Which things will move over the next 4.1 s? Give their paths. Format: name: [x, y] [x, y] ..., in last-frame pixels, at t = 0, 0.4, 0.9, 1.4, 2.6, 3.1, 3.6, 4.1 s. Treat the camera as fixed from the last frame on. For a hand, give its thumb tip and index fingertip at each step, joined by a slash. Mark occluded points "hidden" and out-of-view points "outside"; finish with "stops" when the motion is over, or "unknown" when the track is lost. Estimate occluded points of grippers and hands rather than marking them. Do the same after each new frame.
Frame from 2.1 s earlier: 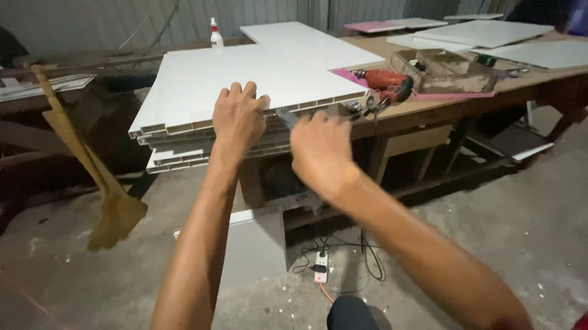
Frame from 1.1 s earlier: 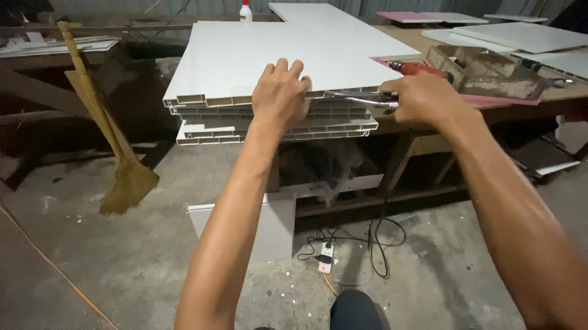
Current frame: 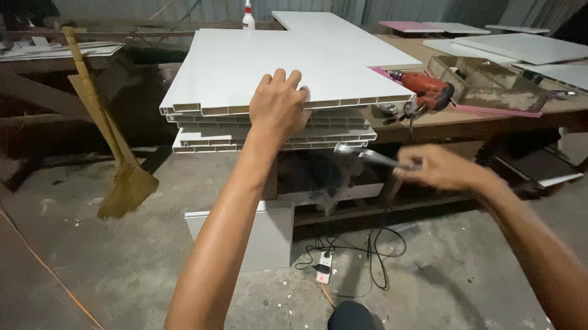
silver utility knife: [381, 159] [375, 150] [361, 126] [325, 112] [315, 109] [346, 114] [341, 117] [332, 114]
white hollow PVC panel: [287, 66] [282, 64] [277, 64] [274, 67] [278, 70] [279, 66] [280, 68] [282, 72]
left hand: [302, 107]/[300, 104] [305, 100]/[296, 106] [294, 98]/[295, 104] [292, 91]/[295, 105] [292, 93]/[293, 104] [290, 97]/[295, 106] [290, 98]/[294, 107] [300, 95]/[300, 100]
right hand: [398, 177]/[409, 181] [384, 172]/[392, 166] [371, 143]/[393, 133] [353, 146]/[348, 152] [322, 131]/[335, 153] [369, 136]/[376, 139] [338, 133]/[361, 120] [340, 132]/[356, 141]

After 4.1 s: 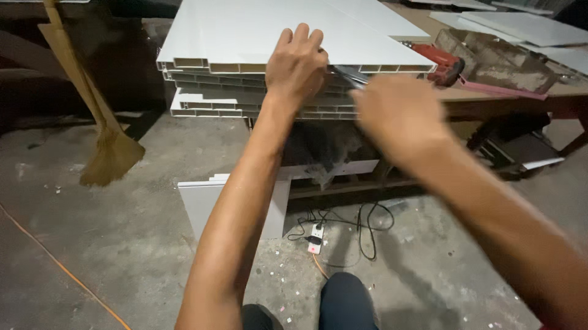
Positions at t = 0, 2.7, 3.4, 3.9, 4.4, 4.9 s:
silver utility knife: [354, 79] hidden hidden [468, 26] [487, 31] [423, 89]
white hollow PVC panel: [299, 26] [324, 21] [292, 24] [287, 17] stops
left hand: [317, 55]/[316, 61] [323, 82]/[336, 64] [313, 86]/[323, 62] [313, 83]/[318, 60] [293, 78]/[299, 61] [297, 86]/[297, 59]
right hand: [361, 100]/[376, 111] [371, 240]/[383, 236] [407, 70]/[409, 64] [506, 32]/[477, 37] [500, 63]/[476, 28] [418, 71]/[397, 63]

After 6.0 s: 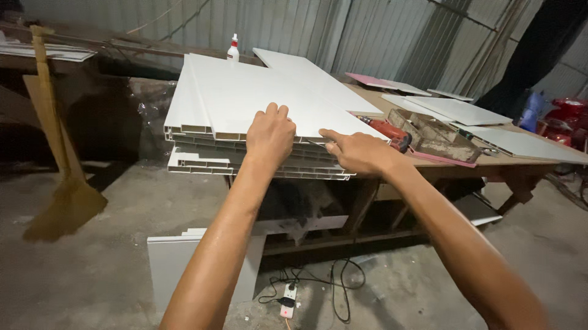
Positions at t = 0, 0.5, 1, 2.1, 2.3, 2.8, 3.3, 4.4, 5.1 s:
silver utility knife: [327, 143] [324, 143] [330, 143] [336, 141] [346, 138] [336, 143] [367, 155] [361, 159] [361, 156]
white hollow PVC panel: [276, 96] [278, 99] [283, 99] [288, 98] [291, 99] [291, 100] [287, 99] [282, 103] [278, 101]
right hand: [330, 149]/[324, 138] [327, 149]/[324, 139] [332, 150]/[326, 139] [340, 146]/[332, 137] [349, 145]/[338, 139] [337, 148]/[334, 139] [334, 150]/[331, 137] [331, 154]/[333, 141] [331, 149]/[334, 143]

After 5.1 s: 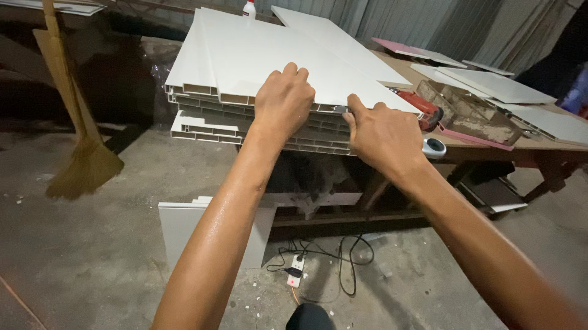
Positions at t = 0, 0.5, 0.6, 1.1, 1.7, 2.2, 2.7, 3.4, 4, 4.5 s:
silver utility knife: [386, 129] [386, 129] [387, 129] [352, 112] [384, 135] [389, 130] [387, 127] [388, 131] [385, 130] [386, 134]
white hollow PVC panel: [292, 60] [293, 62] [294, 61] [293, 61] [298, 62] [301, 64] [306, 63] [314, 64] [313, 65] [311, 68]
left hand: [306, 97]/[296, 99] [306, 97]/[296, 102] [301, 97]/[298, 105] [298, 103]/[299, 108] [295, 102]/[297, 108] [294, 101]/[296, 107] [300, 99]/[297, 102] [292, 109]/[299, 100] stops
right hand: [351, 119]/[354, 113] [350, 115]/[350, 109] [348, 115]/[351, 107] [351, 119]/[347, 101] [349, 127]/[354, 102] [350, 118]/[357, 105] [354, 114]/[349, 108] [355, 117]/[348, 105] [359, 120]/[352, 107] [359, 122]/[353, 109]

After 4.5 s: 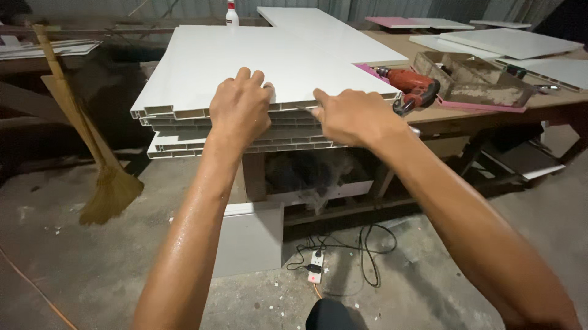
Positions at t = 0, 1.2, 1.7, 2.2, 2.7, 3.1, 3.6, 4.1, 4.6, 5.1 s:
silver utility knife: [354, 120] [353, 119] [353, 120] [354, 118] [321, 104] [360, 113] [323, 103] [463, 114] [389, 129] hidden
left hand: [257, 108]/[267, 97] [265, 104]/[267, 102] [260, 102]/[264, 107] [264, 106]/[265, 105] [265, 110]/[264, 108] [266, 111]/[265, 106] [259, 101]/[266, 99] [276, 119]/[285, 115] [283, 111]/[285, 118] [290, 102]/[280, 125]
right hand: [320, 113]/[318, 99] [312, 115]/[323, 104] [312, 112]/[323, 104] [315, 109]/[322, 102] [320, 108]/[316, 94] [319, 111]/[315, 95] [321, 111]/[312, 93] [447, 85]/[441, 95] [380, 107]/[385, 104] [362, 93]/[364, 82]

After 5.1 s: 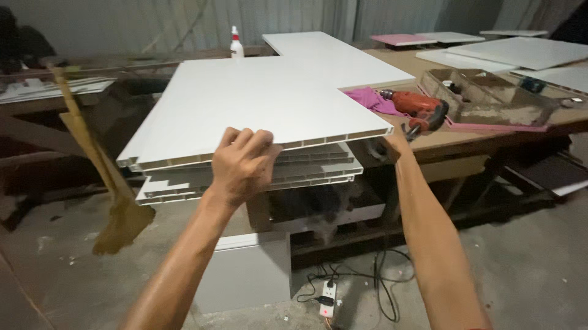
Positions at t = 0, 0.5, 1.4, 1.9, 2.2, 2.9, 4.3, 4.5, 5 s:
silver utility knife: hidden hidden [435, 90] [349, 149] [341, 171] [292, 157] [282, 156] [282, 158] [283, 153]
white hollow PVC panel: [257, 101] [256, 102] [246, 106] [232, 112] [224, 110] [226, 114] stops
left hand: [275, 146]/[265, 170] [277, 146]/[270, 163] [238, 157]/[232, 157] [227, 139]/[229, 154] [228, 132]/[229, 148] [233, 143]/[232, 154] [218, 147]/[225, 161] [221, 144]/[226, 159] [218, 141]/[224, 158]
right hand: [358, 125]/[360, 114] [369, 138]/[361, 127] [437, 82]/[417, 77] [337, 147]/[333, 136] [310, 169]/[307, 144] [285, 166]/[280, 145] [277, 165]/[274, 143] stops

